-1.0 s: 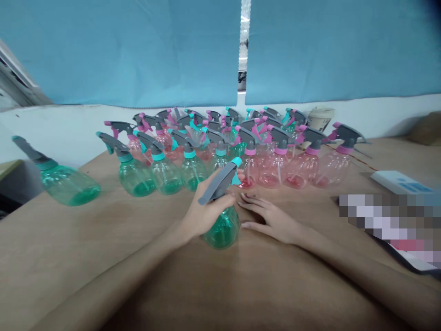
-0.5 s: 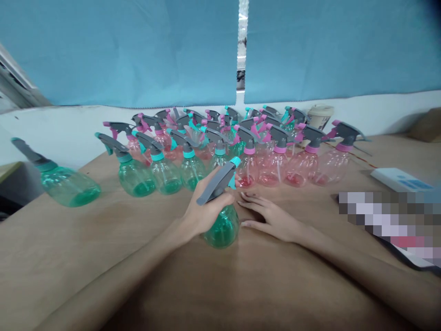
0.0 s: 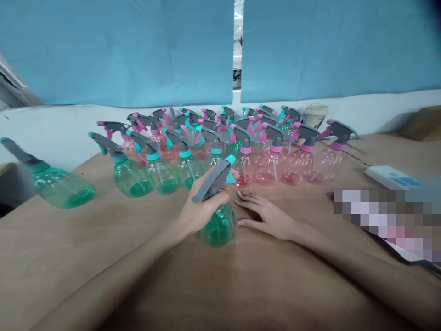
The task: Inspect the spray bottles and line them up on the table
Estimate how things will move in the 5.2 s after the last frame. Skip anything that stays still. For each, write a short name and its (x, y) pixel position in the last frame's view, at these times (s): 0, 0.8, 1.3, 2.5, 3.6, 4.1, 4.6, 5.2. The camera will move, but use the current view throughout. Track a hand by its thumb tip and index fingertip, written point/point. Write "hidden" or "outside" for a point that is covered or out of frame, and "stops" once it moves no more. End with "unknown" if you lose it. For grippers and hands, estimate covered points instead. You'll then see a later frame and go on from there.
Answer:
green spray bottle: (217, 211) (220, 212) (221, 211) (219, 213) (173, 236) (78, 250) (87, 196) (91, 186)
left hand: (226, 194)/(233, 182) (235, 195)/(238, 168) (234, 194)/(235, 194) (229, 196)/(234, 179) (188, 222)/(166, 182) (82, 265)/(80, 237) (95, 200)/(78, 191) (98, 188)/(82, 180)
right hand: (241, 226)/(235, 201) (241, 226)/(234, 200) (241, 226)/(235, 200) (241, 226)/(236, 201) (158, 279)/(179, 226) (72, 290)/(88, 229) (94, 153)/(106, 138) (102, 156)/(114, 151)

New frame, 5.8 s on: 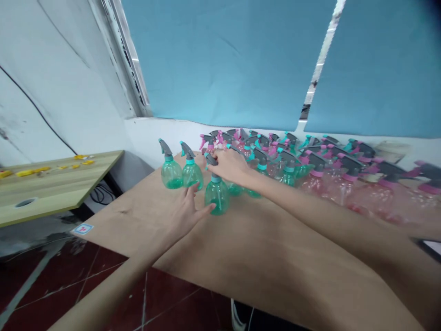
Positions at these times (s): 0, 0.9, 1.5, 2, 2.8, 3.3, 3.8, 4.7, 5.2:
green spray bottle: (216, 188) (298, 220) (285, 215) (282, 215) (280, 215) (278, 215) (286, 213) (295, 211) (296, 211)
left hand: (213, 203)/(200, 185) (323, 238)/(309, 206) (315, 197)/(317, 186) (301, 201)/(306, 189) unknown
right hand: (211, 164)/(214, 165) (333, 244)/(313, 206) (295, 247)/(293, 217) (313, 243)/(306, 211) (315, 241)/(308, 208) (315, 239)/(307, 212) stops

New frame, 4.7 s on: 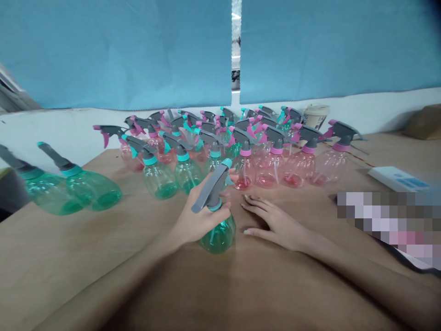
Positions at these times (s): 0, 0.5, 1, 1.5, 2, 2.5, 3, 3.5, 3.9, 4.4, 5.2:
left hand: (231, 203)/(240, 172) (231, 204)/(240, 177) (227, 203)/(234, 187) (229, 202)/(235, 178) (234, 200)/(233, 172) (232, 201)/(234, 176) (230, 203)/(234, 174) (231, 202)/(233, 175) (230, 201)/(234, 177) (226, 202)/(227, 193) (228, 202)/(235, 172)

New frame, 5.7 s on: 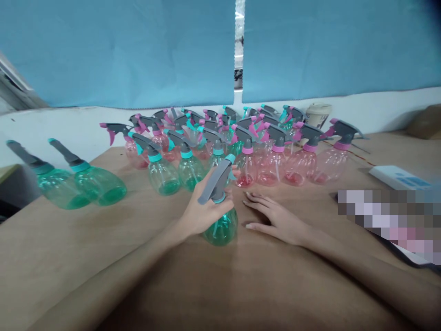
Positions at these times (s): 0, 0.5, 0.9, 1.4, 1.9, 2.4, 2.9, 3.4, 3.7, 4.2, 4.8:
left hand: (232, 198)/(238, 166) (232, 197)/(237, 168) (231, 197)/(237, 166) (234, 196)/(238, 169) (232, 195)/(239, 178) (230, 195)/(235, 183) (232, 194)/(242, 169) (233, 194)/(243, 173) (232, 193)/(238, 170) (234, 195)/(239, 175) (232, 196)/(239, 180)

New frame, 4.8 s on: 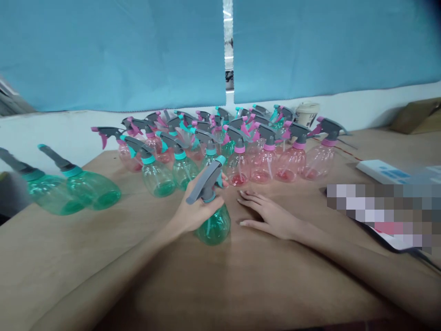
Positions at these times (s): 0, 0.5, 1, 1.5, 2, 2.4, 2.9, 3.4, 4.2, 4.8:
green spray bottle: (211, 210) (198, 216) (116, 229) (115, 205) (123, 188) (128, 183) (122, 183) (122, 179) stops
green spray bottle: (155, 171) (155, 171) (155, 171) (155, 171) (155, 171) (155, 171) (155, 171) (155, 176) (157, 221) (185, 217)
left hand: (224, 194)/(231, 179) (210, 202)/(209, 176) (121, 206)/(115, 186) (111, 183)/(103, 171) (103, 189)/(90, 171) (104, 197)/(101, 184) (111, 202)/(109, 196) (121, 204)/(120, 201) (162, 194)/(146, 184) (188, 197)/(191, 178)
right hand: (244, 227)/(239, 201) (216, 234)/(212, 203) (90, 263)/(118, 211) (92, 229)/(114, 185) (121, 204)/(128, 178) (128, 196)/(131, 172) (149, 179)/(152, 175) (144, 182)/(163, 164) (133, 244)/(165, 196) (230, 208)/(232, 200)

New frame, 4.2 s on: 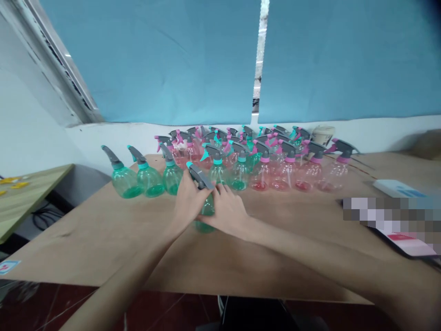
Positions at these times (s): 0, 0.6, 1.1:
green spray bottle: (205, 202) (226, 202) (239, 196)
left hand: (211, 182)/(199, 175) (229, 187)/(231, 174) (246, 183)/(255, 175)
right hand: (192, 214)/(209, 186) (258, 202)/(258, 197) (267, 214)/(265, 208)

